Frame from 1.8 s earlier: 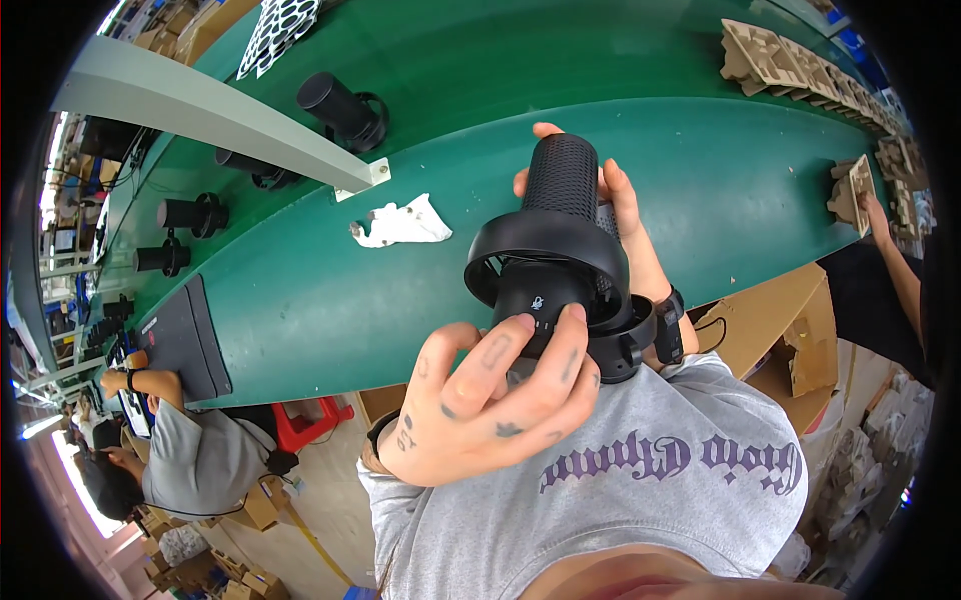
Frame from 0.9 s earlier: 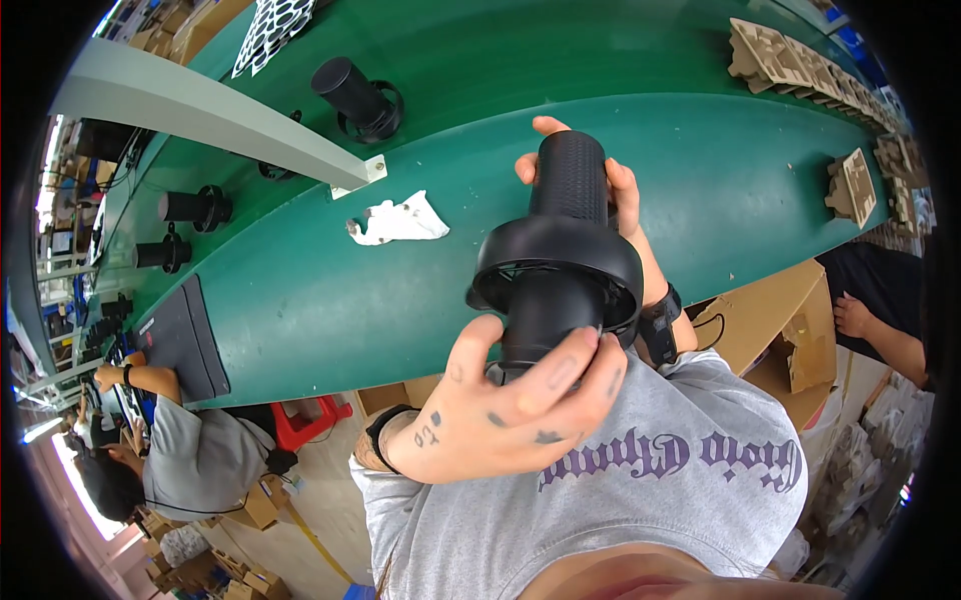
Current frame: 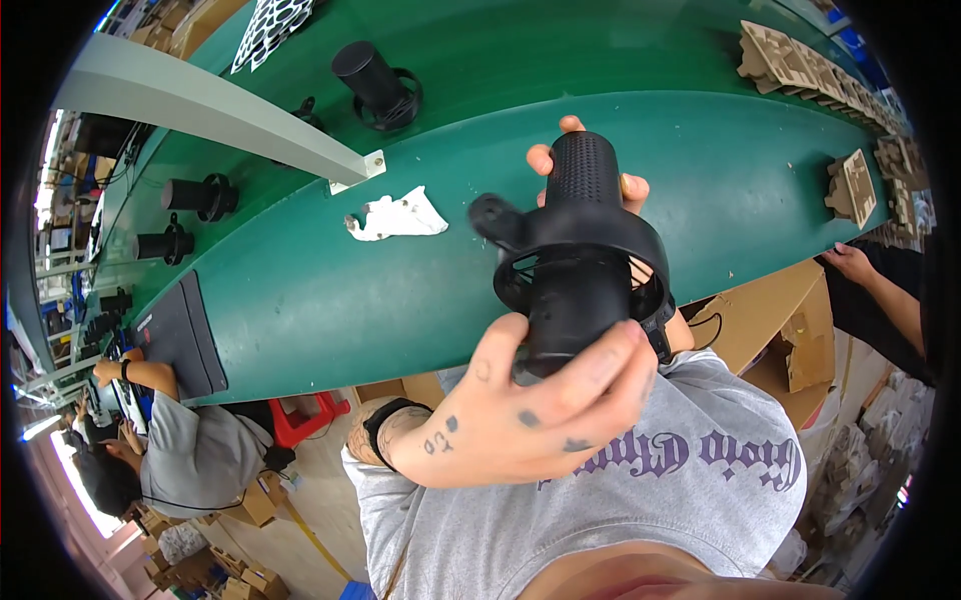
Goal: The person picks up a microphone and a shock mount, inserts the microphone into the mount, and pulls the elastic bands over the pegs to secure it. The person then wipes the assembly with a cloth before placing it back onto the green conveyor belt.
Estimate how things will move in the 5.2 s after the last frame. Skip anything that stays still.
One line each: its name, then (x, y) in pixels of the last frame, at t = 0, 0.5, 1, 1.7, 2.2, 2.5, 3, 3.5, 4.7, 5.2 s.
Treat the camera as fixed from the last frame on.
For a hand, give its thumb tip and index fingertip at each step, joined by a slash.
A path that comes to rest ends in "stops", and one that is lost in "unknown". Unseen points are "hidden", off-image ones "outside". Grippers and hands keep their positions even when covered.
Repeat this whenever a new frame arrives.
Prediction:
black microphone with shock mount: (581, 247) (583, 226) (622, 64) (579, 56) (572, 55) (556, 58) (540, 57) (710, 93) (775, 238) (775, 238)
black microphone with shock mount: hidden hidden (562, 221) (551, 238) (558, 242) (561, 245) (564, 259) (555, 266) (571, 302) (592, 318)
left hand: (586, 384)/(604, 366) (595, 381)/(626, 366) (532, 313)/(478, 251) (510, 332)/(500, 293) (520, 338)/(573, 355) (549, 369)/(572, 375) (540, 373)/(570, 374) (536, 335)/(496, 219) (575, 342)/(441, 267) (591, 349)/(462, 277)
right hand: (649, 175)/(563, 117) (626, 149)/(547, 111) (659, 118)/(606, 94) (647, 113)/(587, 99) (642, 110)/(582, 95) (634, 113)/(574, 98) (633, 100)/(570, 90) (801, 145)/(840, 129) (605, 359)/(602, 333) (626, 399)/(606, 379)

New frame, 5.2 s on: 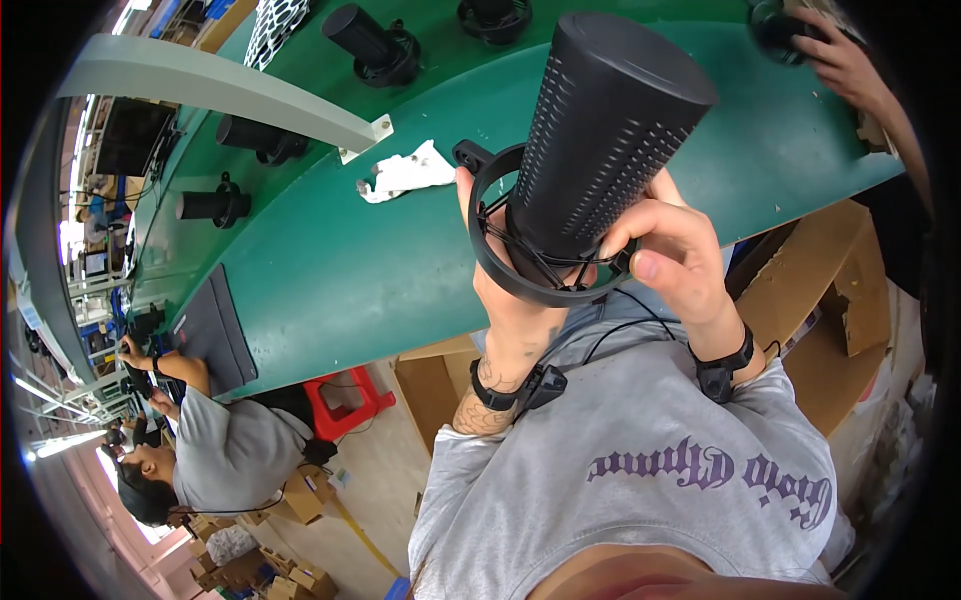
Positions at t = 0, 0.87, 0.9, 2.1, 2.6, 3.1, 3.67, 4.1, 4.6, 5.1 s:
black microphone with shock mount: (578, 192) (625, 221) (627, 225) (709, 341) (713, 358) (708, 236) (776, 77) stops
black microphone with shock mount: (494, 15) (494, 15) (494, 15) (494, 15) (494, 15) (494, 15) (494, 15) outside (533, 42) (654, 284)
black microphone with shock mount: (374, 46) (374, 46) (374, 46) (374, 46) (374, 46) (374, 46) (374, 46) (374, 46) outside (606, 179)
left hand: (597, 247)/(450, 176) (641, 324)/(555, 239) (645, 337)/(566, 256) (711, 471)/(757, 488) (722, 497)/(728, 498) (700, 361)/(742, 369) (417, 280)/(401, 261) (416, 286)/(409, 270) (412, 282)/(405, 265) (587, 258)/(493, 157)
right hand: (630, 269)/(605, 253) (740, 154)/(675, 131) (746, 164)/(679, 139) (809, 262)/(756, 261) (799, 272)/(768, 289) (789, 169)/(725, 131) (783, 46)/(838, 45) outside (462, 3)/outside (688, 165)/(662, 105)

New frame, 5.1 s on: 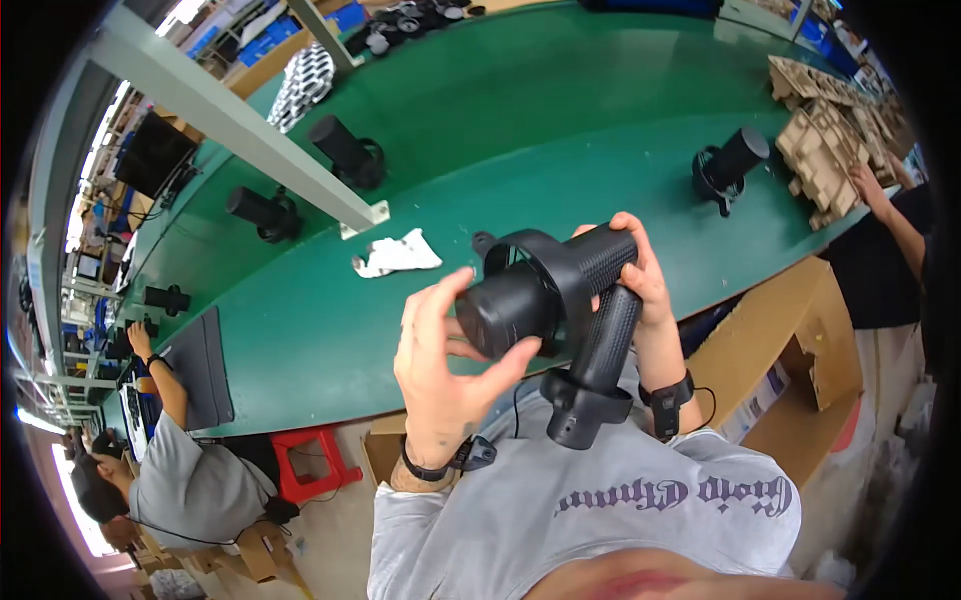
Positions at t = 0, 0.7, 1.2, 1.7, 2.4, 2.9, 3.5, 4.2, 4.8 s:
black microphone with shock mount: (598, 367) (626, 431) (642, 426) (644, 424) (628, 357) (615, 313) (604, 330) (608, 339) (607, 359)
black microphone with shock mount: (548, 285) (592, 338) (602, 348) (598, 350) (611, 376) (703, 184) (691, 192) (660, 187) (605, 185)
left hand: (534, 347)/(464, 266) (589, 411)/(565, 366) (598, 425)/(635, 418) (591, 431)/(628, 439) (570, 466)/(594, 468) (573, 397)/(520, 310) (578, 396)/(557, 338) (587, 398)/(635, 404) (589, 424)/(634, 415)
right hand: (628, 267)/(612, 215) (654, 288)/(593, 239) (656, 290)/(589, 240) (651, 284)/(586, 241) (656, 305)/(573, 260) (716, 227)/(672, 188) (702, 230)/(650, 214) (688, 230)/(642, 208) (642, 231)/(592, 214)

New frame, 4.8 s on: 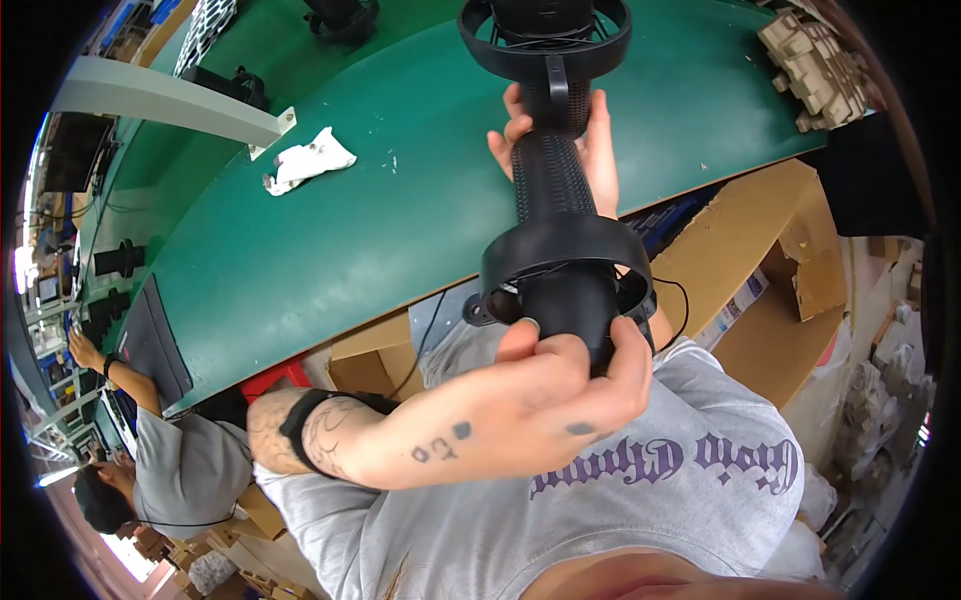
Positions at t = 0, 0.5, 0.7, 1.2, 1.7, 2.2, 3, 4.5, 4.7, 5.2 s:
black microphone with shock mount: (563, 252) (578, 265) (585, 271) (627, 194) (745, 93) (734, 93) stops
black microphone with shock mount: (548, 42) (577, 38) (584, 35) outside (696, 15) (690, 23) stops
black microphone with shock mount: (341, 16) (341, 16) (341, 16) (341, 16) (341, 16) (341, 16) outside (584, 311) (589, 308) (578, 303)
black microphone with shock mount: (230, 88) (230, 88) (230, 88) (230, 88) (230, 88) (230, 88) (230, 88) (456, 262) (451, 257) (455, 254)
left hand: (538, 347)/(599, 333) (540, 348)/(560, 360) (566, 350)/(587, 355) (522, 377)/(562, 383) (382, 289)/(404, 252) (383, 280)/(405, 243) (325, 268)/(324, 260) (474, 353)/(354, 295) (481, 352)/(351, 291) (483, 337)/(396, 300)
right hand: (600, 96)/(532, 75) (602, 95)/(537, 86) (601, 97)/(542, 86) (748, 77)/(698, 43) outside (739, 27)/(762, 16) outside (595, 166)/(530, 84) (601, 159)/(537, 76) (583, 131)/(509, 57)

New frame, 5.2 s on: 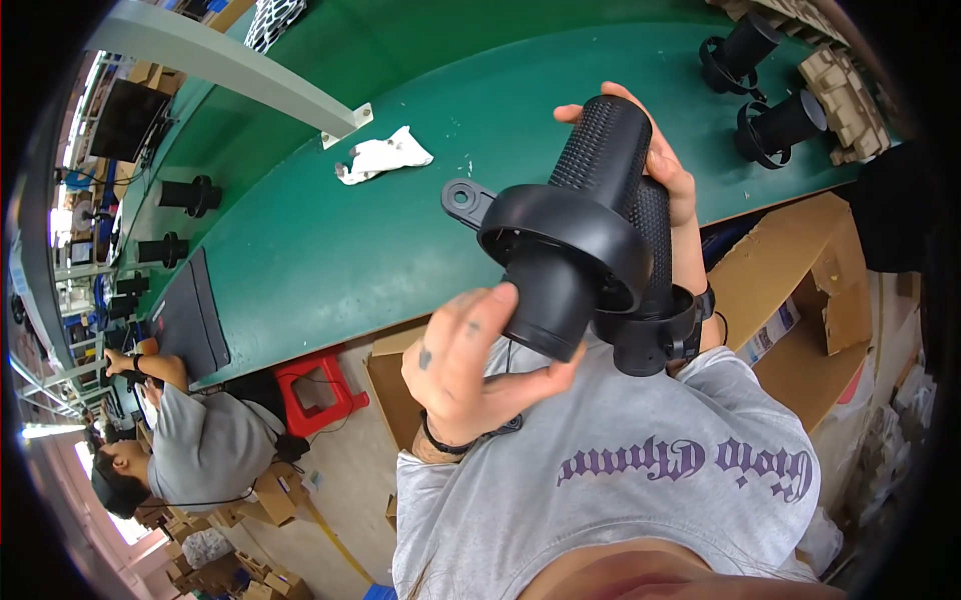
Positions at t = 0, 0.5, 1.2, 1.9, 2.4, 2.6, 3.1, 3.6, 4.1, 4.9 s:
black microphone with shock mount: (649, 297) (654, 321) (675, 331) (672, 265) (665, 288) (656, 322) (650, 345) (662, 333) (624, 340) (641, 353)
black microphone with shock mount: (574, 232) (588, 253) (606, 260) (612, 266) (597, 294) (601, 327) (600, 345) (614, 305) (597, 248) (608, 269)
left hand: (561, 325)/(497, 278) (556, 348)/(606, 350) (598, 361)/(641, 369) (549, 340)/(524, 274) (556, 353)/(536, 305) (569, 406)/(547, 370) (556, 435)/(556, 416) (540, 387)/(550, 348) (570, 326)/(511, 251) (591, 355)/(557, 301)
right hand: (656, 151)/(591, 80) (661, 160)/(579, 84) (663, 166)/(570, 99) (656, 272)/(599, 183) (616, 284)/(562, 233) (609, 319)/(553, 280) (609, 365)/(545, 329) (647, 321)/(588, 267) (673, 219)/(633, 151) (664, 213)/(595, 150)

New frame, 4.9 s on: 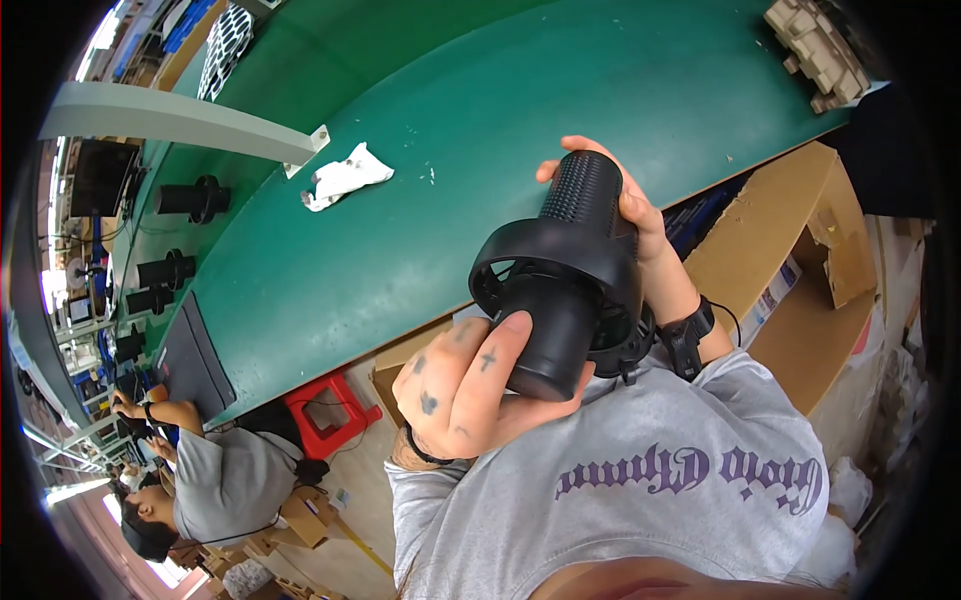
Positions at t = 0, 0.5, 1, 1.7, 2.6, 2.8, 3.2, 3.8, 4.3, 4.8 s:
black microphone with shock mount: (628, 342) hidden hidden (622, 240) (607, 281) (604, 286) (596, 290) (589, 301) (576, 305) (600, 316)
black microphone with shock mount: (562, 270) (581, 285) (595, 286) (295, 255) (293, 278) stops
left hand: (571, 353)/(518, 307) (574, 366)/(617, 365) (585, 378)/(640, 383) (329, 291)/(296, 295) (588, 367)/(576, 333) (591, 372)/(608, 363) (586, 387)/(627, 400) (581, 407)/(601, 405) (568, 409)/(581, 411) (582, 421)/(579, 430)
right hand: (631, 194)/(555, 137) (633, 199)/(549, 140) (647, 194)/(554, 132) (683, 118)/(656, 112) (702, 135)/(664, 137) (674, 135)/(644, 138) (659, 128)/(623, 126) (614, 147)/(586, 156) (617, 153)/(587, 164) (615, 171)/(616, 188)

